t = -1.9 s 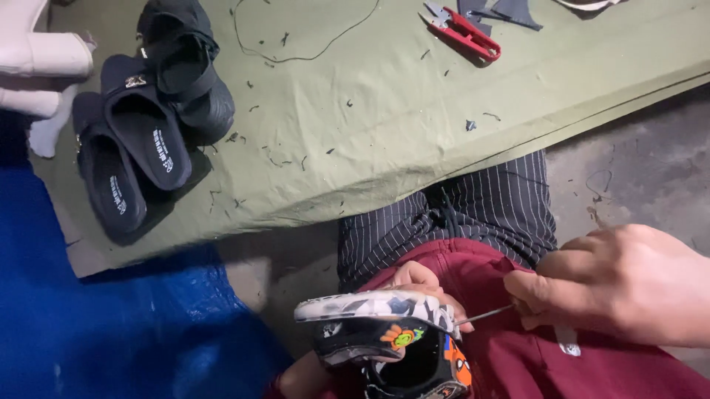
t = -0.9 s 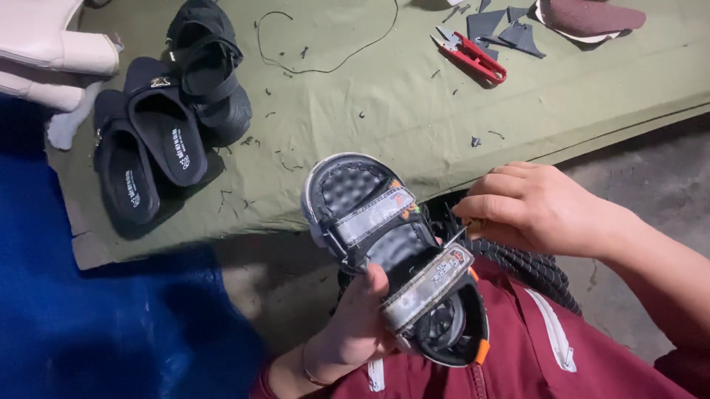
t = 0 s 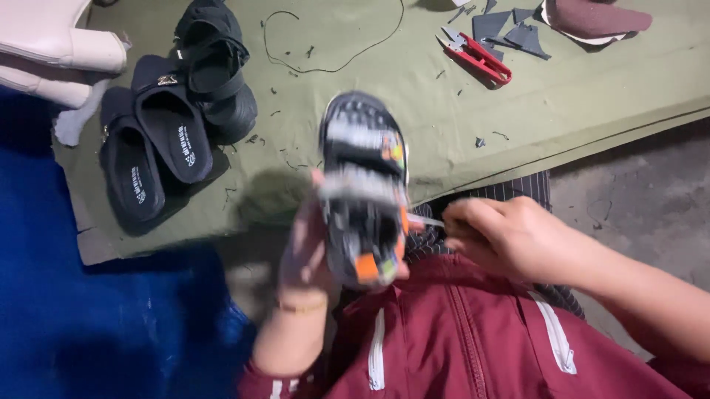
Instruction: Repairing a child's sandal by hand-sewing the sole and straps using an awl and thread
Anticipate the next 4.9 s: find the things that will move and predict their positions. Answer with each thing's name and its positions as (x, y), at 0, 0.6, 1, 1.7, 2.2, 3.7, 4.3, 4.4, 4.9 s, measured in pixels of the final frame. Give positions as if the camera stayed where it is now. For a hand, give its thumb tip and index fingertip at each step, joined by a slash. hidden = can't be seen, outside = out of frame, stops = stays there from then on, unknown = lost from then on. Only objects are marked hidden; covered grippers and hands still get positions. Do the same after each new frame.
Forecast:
child's Spider-Man sandal: (364, 191) (384, 118) (384, 118) (384, 118) (384, 118) (393, 110) (388, 110) (386, 107) (381, 98)
wooden-handled awl: (453, 226) (408, 178) (418, 185) (417, 182) (420, 180) (415, 188) (414, 183) (414, 182) (412, 171)
black stitching thread: hidden (363, 193) (367, 202) (322, 143) (346, 38) (314, 65) stops
left hand: (313, 172)/(403, 197) (317, 161)/(308, 157) (320, 133)/(325, 125) (311, 123)/(309, 123) (316, 32)/(300, 31) (365, 112)/(356, 133) (352, 118)/(352, 131) (349, 123)/(352, 136) (377, 109)/(354, 130)
right hand: (452, 243)/(451, 218) (399, 189)/(398, 173) (418, 193)/(413, 180) (418, 190)/(413, 180) (417, 185)/(414, 182) (408, 194)/(412, 195) (410, 195)/(411, 180) (411, 195)/(412, 179) (409, 187)/(415, 171)

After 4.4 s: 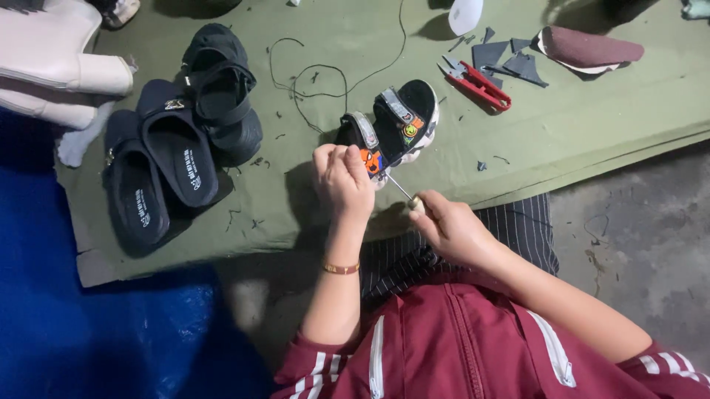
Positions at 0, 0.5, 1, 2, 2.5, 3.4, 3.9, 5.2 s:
child's Spider-Man sandal: (388, 133) (383, 124) (363, 102) (359, 102) (358, 97) (368, 100) (374, 109) (364, 99)
wooden-handled awl: (415, 204) (413, 192) (425, 225) (475, 107) stops
black stitching thread: (317, 91) (317, 91) (388, 185) (371, 146) (379, 163) (417, 178) (393, 139) (417, 144)
left hand: (352, 149)/(355, 160) (380, 136)/(357, 155) (355, 113)/(344, 133) (342, 126)/(340, 126) (342, 116)/(337, 124) (344, 120)/(341, 123) (358, 149)/(359, 147) (351, 137)/(346, 142)
right hand: (413, 218)/(414, 202) (411, 209)/(416, 194) (427, 239)/(437, 233) (381, 155)/(376, 146) (398, 187)/(389, 189) (477, 218)/(467, 216) (382, 156)/(386, 147) (447, 157)/(439, 136)

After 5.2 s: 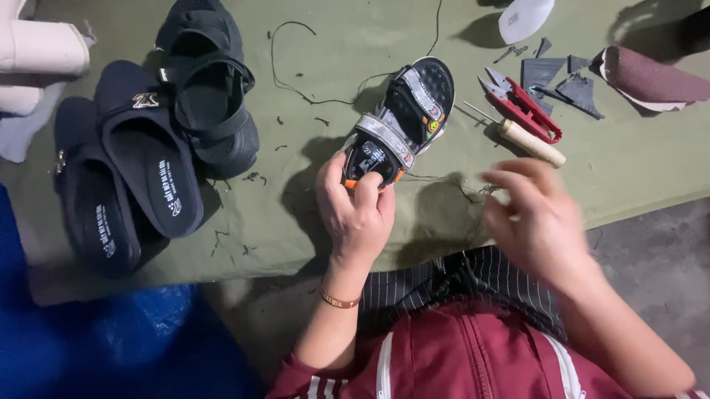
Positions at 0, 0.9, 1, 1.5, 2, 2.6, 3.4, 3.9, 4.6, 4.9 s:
child's Spider-Man sandal: (397, 124) (386, 116) (387, 117) (396, 119) (385, 117) (391, 118) (386, 116) (367, 137) (399, 184) (396, 194)
black stitching thread: (455, 183) (429, 195) (441, 199) (490, 202) (548, 206) (572, 184) (581, 190) (491, 139) (339, 53) (339, 53)
left hand: (379, 173)/(373, 180) (378, 169)/(367, 171) (378, 169)/(366, 173) (387, 169)/(370, 172) (385, 166)/(367, 167) (392, 168)/(368, 169) (390, 167)/(364, 166) (389, 189)/(353, 189) (362, 202)/(356, 198) (377, 171)/(395, 167)
right hand: (491, 204)/(484, 178) (468, 228)/(460, 221) (487, 236)/(483, 226) (583, 237)/(570, 241) (671, 240)/(659, 241) (618, 206)/(624, 192) (702, 218)/(693, 211) unknown

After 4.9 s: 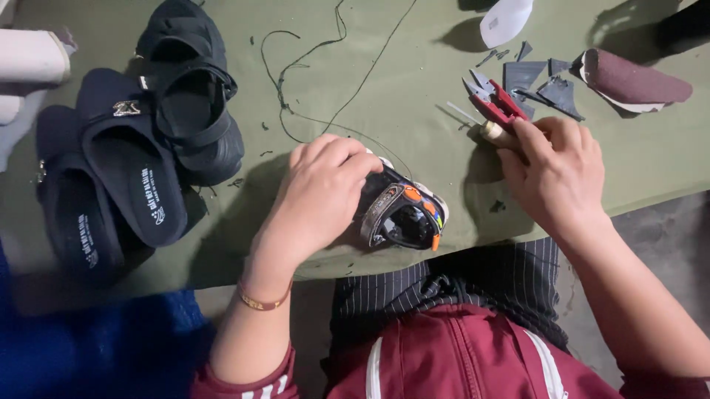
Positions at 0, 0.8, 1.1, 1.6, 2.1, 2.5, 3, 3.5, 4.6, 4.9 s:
child's Spider-Man sandal: (377, 202) (385, 198) (389, 195) (396, 193) (471, 233) (492, 277) (521, 336) outside outside outside
wooden-handled awl: (497, 135) (563, 160) (558, 183) (568, 174) (580, 182) (601, 317) (608, 398) outside outside outside
left hand: (358, 178)/(376, 175) (375, 173)/(379, 170) (369, 190)/(366, 176) (395, 183)/(381, 167) (434, 226)/(428, 194) (450, 284)/(436, 234) (474, 330)/(456, 286) outside outside outside
right hand: (504, 147)/(516, 126) (563, 177)/(578, 155) (561, 202)/(572, 180) (573, 193)/(585, 172) (584, 202)/(593, 180) (623, 348)/(629, 307) outside outside outside outside

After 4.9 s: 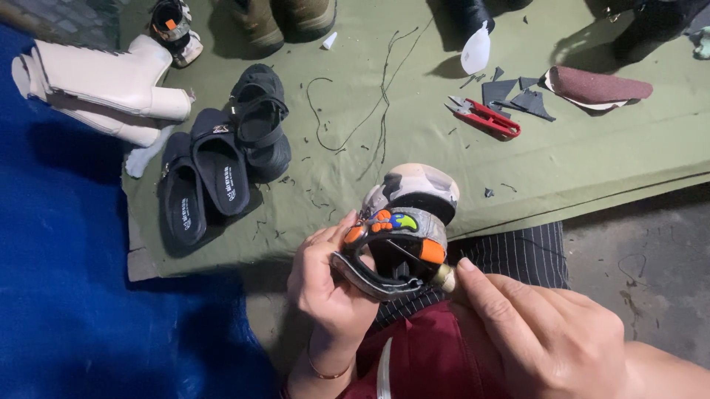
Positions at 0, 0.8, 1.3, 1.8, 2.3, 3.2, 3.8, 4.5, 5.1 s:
child's Spider-Man sandal: (396, 233) (396, 226) (393, 222) (391, 222) (388, 222) (389, 221) (471, 247) (489, 259) (479, 256)
wooden-handled awl: (445, 278) (434, 273) (429, 269) (424, 271) (423, 270) (422, 267) hidden hidden hidden
black stitching thread: (385, 111) (385, 111) (385, 111) (385, 111) (385, 111) (385, 111) (385, 111) (394, 154) (392, 159)
left hand: (353, 242)/(348, 235) (361, 230)/(349, 221) (357, 229)/(345, 217) (351, 233)/(344, 222) (352, 233)/(341, 226) (359, 230)/(340, 224) (440, 295)/(438, 284) (425, 269)/(421, 253) (418, 274)/(414, 256)
right hand: (479, 307)/(467, 265) (458, 288)/(456, 259) (463, 287)/(452, 257) (457, 288)/(444, 258) (462, 294)/(445, 256) (448, 281)/(445, 257) (527, 277)/(472, 229) (497, 286)/(484, 263) (490, 283)/(484, 274)

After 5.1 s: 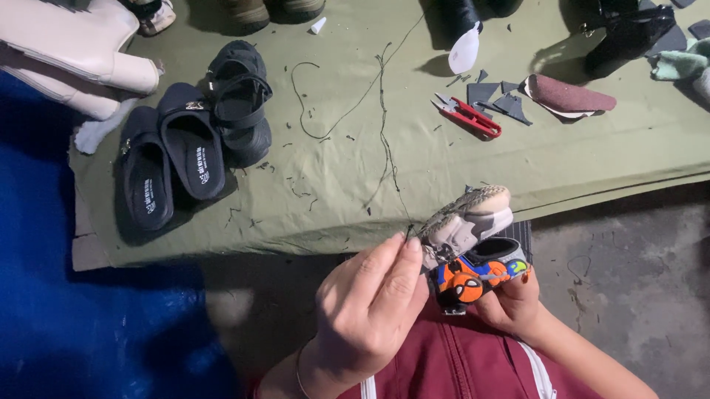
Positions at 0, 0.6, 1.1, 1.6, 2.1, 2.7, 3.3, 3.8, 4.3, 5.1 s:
child's Spider-Man sandal: (468, 249) (477, 257) (482, 264) (488, 279) (490, 275) (485, 269) (484, 265) (482, 256) (486, 266) (487, 266)
left hand: (416, 264)/(414, 245) (424, 266)/(421, 250) (429, 265)/(431, 250) (439, 280)/(436, 258) (437, 288)/(435, 259) (427, 285)/(428, 254) (420, 277)/(424, 253) (427, 274)/(428, 247) (427, 276)/(420, 251) (426, 279)/(422, 251)
right hand: (471, 277)/(466, 268) (470, 284)/(466, 270) (502, 292)/(468, 259) (503, 334)/(490, 304) (492, 385)/(487, 353) (525, 285)/(462, 234) (485, 303)/(469, 290) (490, 301)/(469, 294) (497, 309)/(499, 302) (504, 322)/(505, 322)

